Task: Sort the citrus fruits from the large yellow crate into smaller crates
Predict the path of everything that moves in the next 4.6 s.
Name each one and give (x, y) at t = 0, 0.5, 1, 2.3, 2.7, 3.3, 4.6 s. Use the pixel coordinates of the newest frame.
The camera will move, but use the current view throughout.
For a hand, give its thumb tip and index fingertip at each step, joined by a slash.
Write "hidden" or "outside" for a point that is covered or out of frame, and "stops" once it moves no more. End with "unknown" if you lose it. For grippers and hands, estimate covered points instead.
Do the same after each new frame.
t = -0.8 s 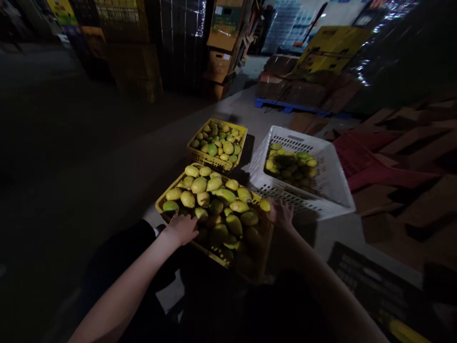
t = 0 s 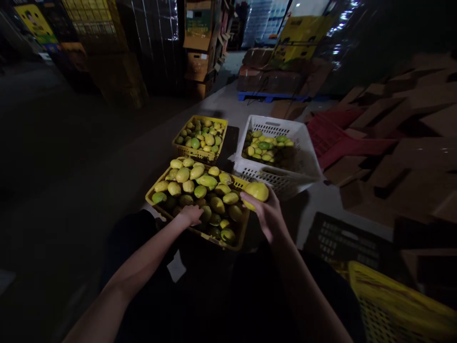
smooth yellow lemon: (256, 193) (244, 197) (244, 191) (227, 177) (229, 180) (227, 179) (225, 176)
yellow-green lemon: hidden hidden (206, 193) (204, 176) (207, 172) (205, 175) (201, 177)
left hand: (200, 224)/(203, 214) (203, 228)/(209, 209) (209, 192)/(205, 189) (195, 163)/(204, 160) (197, 162)/(203, 153) (198, 166)/(205, 157) (187, 163)/(199, 158)
right hand: (239, 192)/(250, 186) (232, 194)/(239, 186) (234, 183)/(238, 180) (235, 158)/(227, 172) (238, 164)/(233, 166) (242, 166)/(234, 171) (237, 168)/(238, 163)

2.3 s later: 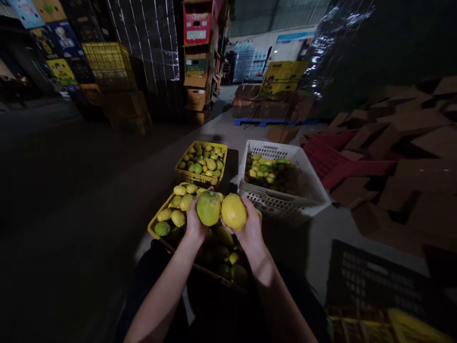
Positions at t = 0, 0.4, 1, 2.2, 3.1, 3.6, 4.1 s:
smooth yellow lemon: (233, 212) (234, 213) (233, 212) (231, 209) (223, 224) (228, 211) (227, 213)
yellow-green lemon: (208, 208) (212, 204) (209, 206) (206, 210) (197, 216) (196, 206) (191, 207)
left hand: (199, 194)/(207, 191) (201, 194)/(207, 184) (202, 197)/(209, 187) (191, 196)/(203, 190) (176, 198)/(190, 199) (191, 201)/(195, 191) (182, 201)/(188, 194)
right hand: (240, 192)/(232, 205) (243, 197)/(238, 198) (247, 198)/(239, 203) (242, 202)/(243, 196) (219, 229)/(228, 216) (234, 196)/(231, 199) (230, 204)/(229, 202)

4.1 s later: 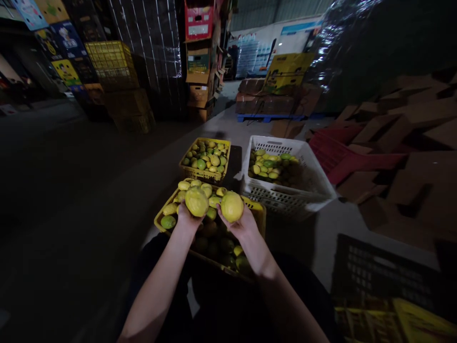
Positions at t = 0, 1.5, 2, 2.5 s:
yellow-green lemon: (196, 201) (202, 202) (201, 201) (208, 204)
left hand: (188, 195)/(193, 188) (193, 189)/(202, 192) (190, 194)/(200, 191) (194, 191)/(205, 191)

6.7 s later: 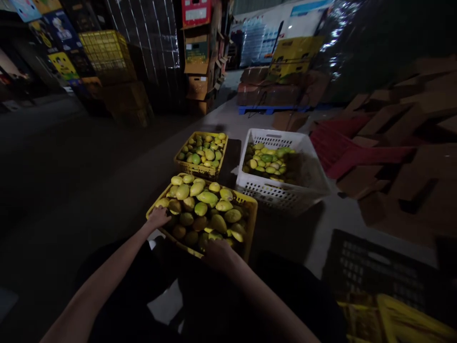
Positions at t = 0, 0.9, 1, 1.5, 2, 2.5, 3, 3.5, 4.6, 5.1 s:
oval green citrus fruit: hidden (195, 216) (198, 213) (214, 211) (238, 219) (233, 219) (241, 201) (234, 193) (223, 188) (222, 191)
bumpy yellow lemon: hidden hidden hidden hidden (161, 204) (165, 205) (187, 186) (207, 187) (197, 187) (195, 189)
right hand: (205, 257)/(204, 251) (185, 225)/(193, 208) (188, 222)/(196, 209) (209, 217)/(219, 202) (231, 226)/(241, 212) (226, 226)/(235, 214) (232, 204)/(234, 194) (233, 193)/(233, 188) (215, 192)/(225, 184) (212, 198)/(228, 180)

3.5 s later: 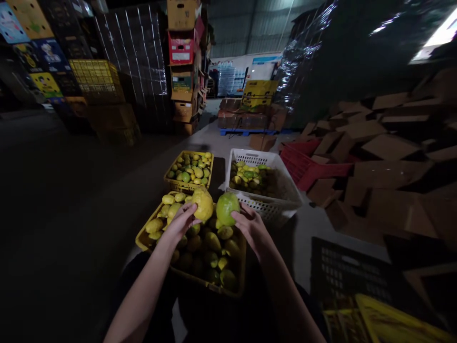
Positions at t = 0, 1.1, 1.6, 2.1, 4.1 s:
oval green citrus fruit: (228, 209) (216, 205) (215, 207) (214, 206) (208, 222)
bumpy yellow lemon: (202, 204) (193, 205) (193, 207) (191, 206) (183, 214)
left hand: (199, 201)/(200, 205) (204, 212)/(198, 201) (204, 220)/(195, 194) (200, 220)/(187, 196) (179, 201)/(187, 202)
right hand: (228, 209)/(226, 204) (210, 209)/(218, 201) (208, 215)/(222, 197) (206, 215)/(223, 195) (219, 200)/(207, 213)

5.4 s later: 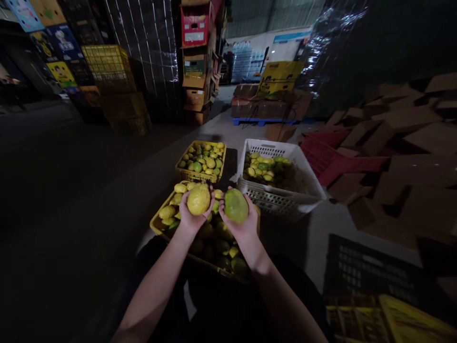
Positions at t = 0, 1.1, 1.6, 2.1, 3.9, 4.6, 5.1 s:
oval green citrus fruit: (236, 205) (215, 216) (212, 179) (198, 144) hidden hidden hidden
bumpy yellow lemon: (199, 199) (187, 206) (172, 205) (170, 202) hidden hidden hidden
left hand: (193, 191)/(203, 183) (181, 202)/(183, 193) (166, 199)/(167, 195) (163, 196)/(165, 194) unknown
right hand: (241, 193)/(233, 189) (219, 207)/(215, 206) (211, 176)/(213, 176) unknown

